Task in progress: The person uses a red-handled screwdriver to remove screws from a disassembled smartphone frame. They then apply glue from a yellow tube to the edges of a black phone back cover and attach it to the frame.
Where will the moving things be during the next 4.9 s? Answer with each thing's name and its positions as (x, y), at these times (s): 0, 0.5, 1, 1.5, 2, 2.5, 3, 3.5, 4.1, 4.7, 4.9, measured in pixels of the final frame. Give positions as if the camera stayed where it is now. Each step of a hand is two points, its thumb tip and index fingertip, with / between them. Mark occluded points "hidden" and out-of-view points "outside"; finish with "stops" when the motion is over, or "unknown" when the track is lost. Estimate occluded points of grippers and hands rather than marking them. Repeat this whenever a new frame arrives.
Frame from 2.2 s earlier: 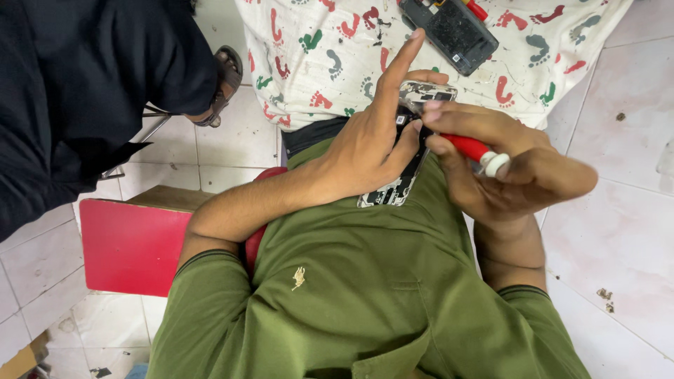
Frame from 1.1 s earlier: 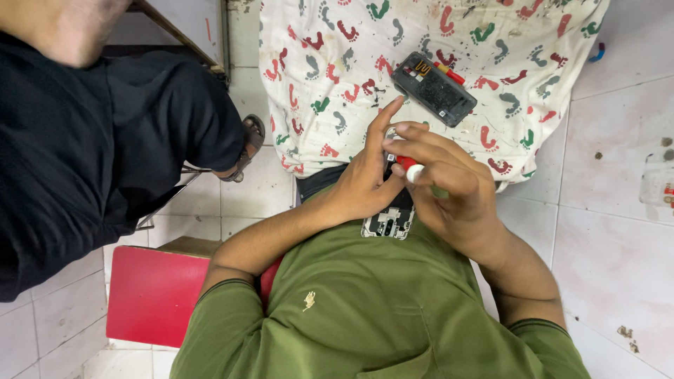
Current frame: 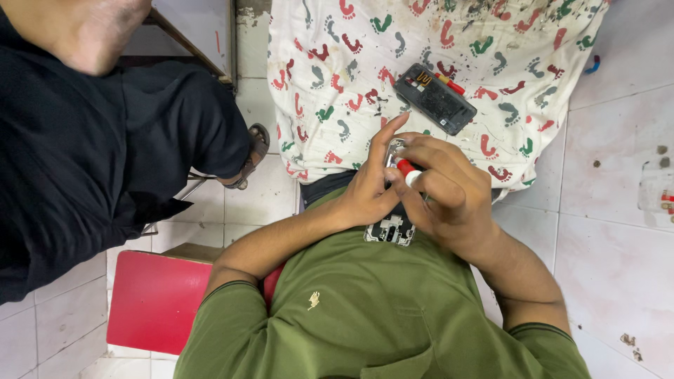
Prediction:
red and white screwdriver: (405, 167) (445, 175) (485, 168) (494, 166) (474, 177) (486, 172) (487, 174) (492, 182) (486, 185) (488, 183) (488, 209)
disassembled silver smartphone frame: (395, 193) (400, 190) (401, 186) (400, 187) (399, 186) (400, 186) (399, 185) (397, 183) (396, 183) (403, 186) (423, 182)
left hand: (403, 175)/(399, 113) (411, 175)/(420, 152) (416, 181)/(414, 151) (420, 186)/(418, 169) (414, 170)/(418, 165) (415, 174)/(415, 169) (418, 180)/(418, 174) (413, 168)/(414, 165) (412, 168)/(412, 164) (377, 158)/(391, 105) (383, 150)/(430, 143)
right hand: (387, 169)/(425, 177) (422, 175)/(488, 185) (468, 165)/(531, 173) (471, 151)/(541, 155) (441, 172)/(519, 181) (463, 166)/(531, 171) (463, 169)/(533, 172) (474, 185)/(547, 184) (471, 179)/(526, 192) (477, 185)/(545, 187) (472, 209)/(534, 210)

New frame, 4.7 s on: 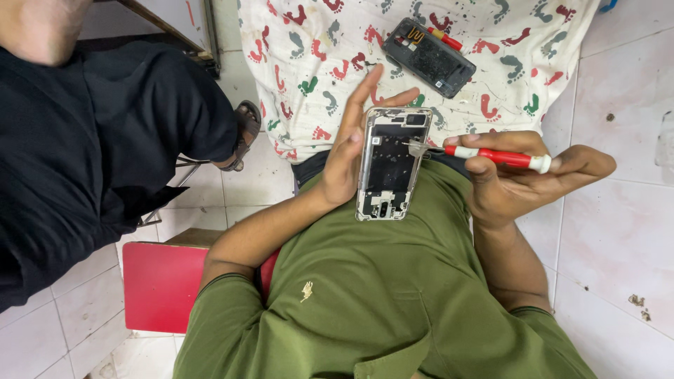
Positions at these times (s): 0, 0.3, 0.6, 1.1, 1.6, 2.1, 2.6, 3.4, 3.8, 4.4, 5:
red and white screwdriver: (487, 156) (485, 185) (437, 195) (422, 201) (402, 198) (393, 188) (391, 193) (437, 157) (481, 147) (468, 154) (475, 153)
disassembled silver smartphone frame: (392, 163) (417, 157) (394, 134) (389, 130) (385, 130) (383, 127) (386, 130) (395, 136) (393, 140) (401, 139) (398, 141)
left hand: (361, 134)/(377, 72) (372, 124)/(424, 113) (358, 108)/(414, 117) (345, 105)/(395, 91) (346, 105)/(393, 92) (357, 107)/(396, 104) (358, 113)/(395, 110) (368, 115)/(382, 82) (405, 169)/(398, 152) (409, 161)/(405, 152) (412, 161)/(408, 148)
right hand: (474, 160)/(550, 158) (468, 186)/(537, 184) (419, 203)/(427, 185) (405, 204)/(464, 197) (386, 197)/(433, 204) (392, 196)/(424, 188) (388, 201)/(420, 187) (427, 161)/(483, 151) (471, 142)/(535, 140) (455, 150)/(520, 156) (459, 149)/(526, 155)

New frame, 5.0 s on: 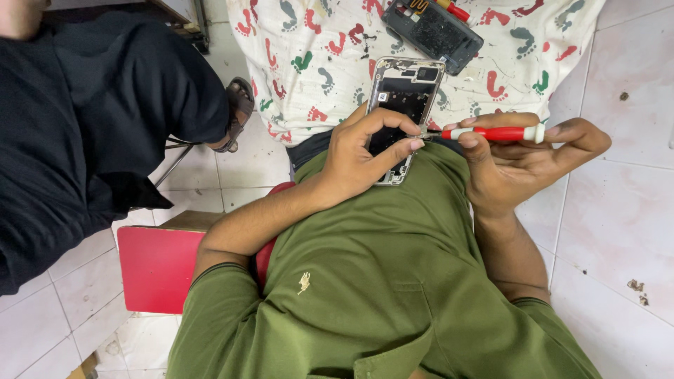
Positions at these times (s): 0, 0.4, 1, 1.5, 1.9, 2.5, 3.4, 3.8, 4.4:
red and white screwdriver: (484, 134) (487, 132) (484, 139) (485, 131) (492, 120) (461, 157) (492, 155) (481, 151) (481, 144)
left hand: (415, 143)/(411, 128) (411, 146)/(407, 137) (403, 132)/(404, 128) (403, 131)/(404, 127) (404, 125)/(415, 101) (371, 97)/(384, 60) (415, 165)/(418, 142) (416, 173)/(416, 153) (417, 167)/(417, 129)
right hand: (467, 129)/(542, 135) (473, 129)/(549, 130) (468, 143)/(542, 145) (473, 135)/(536, 133) (478, 116)/(554, 118) (447, 155)/(509, 148) (505, 153)/(537, 115) (499, 151)/(517, 114) (502, 140)/(507, 105)

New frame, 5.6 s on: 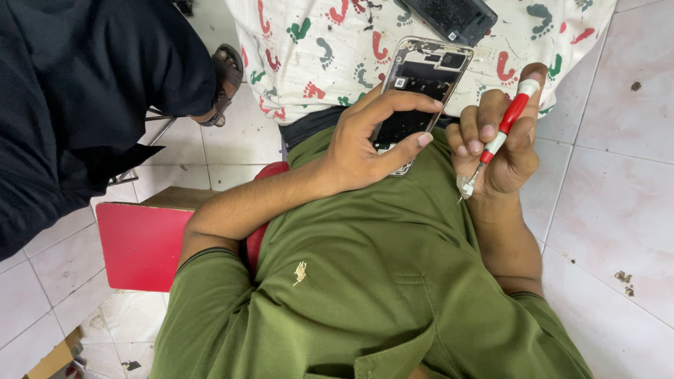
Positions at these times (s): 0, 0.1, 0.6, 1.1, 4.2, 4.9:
red and white screwdriver: (502, 130) (502, 130) (501, 130) (504, 125) hidden (459, 68)
disassembled silver smartphone frame: (415, 105) (415, 105) (415, 106) (413, 103) (366, 64) (357, 65)
left hand: (423, 137)/(432, 106) (423, 137)/(432, 106) (422, 138)/(432, 110) (407, 128)/(402, 62) (367, 77)/(358, 14) (337, 63)/(330, 15)
right hand: (530, 122)/(528, 88) (531, 122)/(529, 87) (528, 126)/(529, 87) (529, 120)/(549, 84) unknown

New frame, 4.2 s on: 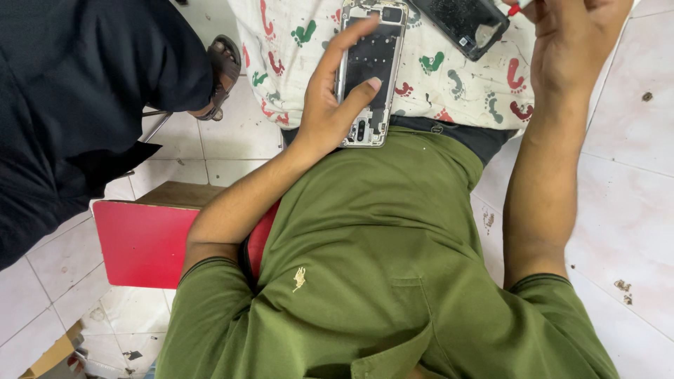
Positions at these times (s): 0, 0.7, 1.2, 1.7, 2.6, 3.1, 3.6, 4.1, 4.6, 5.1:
disassembled silver smartphone frame: (370, 74) (360, 73) (391, 99) (393, 58) (357, 96) (349, 92) (348, 87) (350, 88) (342, 78) (345, 78)
left hand: (371, 86)/(364, 23) (340, 71)/(333, 21) (343, 53)/(400, 49) (303, 34)/(367, 17) (375, 96)/(352, 59) (361, 99)/(344, 54) (352, 96)/(345, 52) (344, 97)/(344, 53) (336, 87)/(337, 40) (339, 85)/(339, 42)

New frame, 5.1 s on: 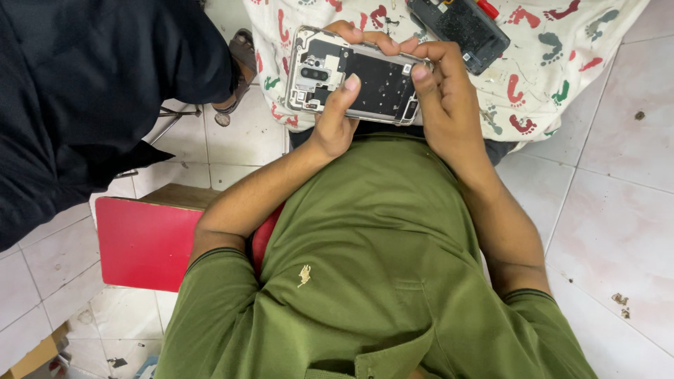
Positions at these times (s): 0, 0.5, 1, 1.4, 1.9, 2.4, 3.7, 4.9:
disassembled silver smartphone frame: (359, 77) (347, 77) (341, 78) (345, 81) (352, 82) (347, 76) (410, 81) (398, 68)
left hand: (354, 82)/(357, 41) (341, 81)/(349, 43) (330, 84)/(342, 44) (330, 84)/(349, 45) (330, 80)/(354, 40) (306, 76)/(361, 41) (387, 31)/(446, 27) (352, 26)/(441, 15)
right hand: (402, 77)/(411, 51) (395, 103)/(409, 62) (375, 104)/(403, 59) (383, 109)/(415, 69) (393, 98)/(411, 64) (366, 133)/(416, 44) (428, 94)/(457, 65) (417, 58)/(449, 58)

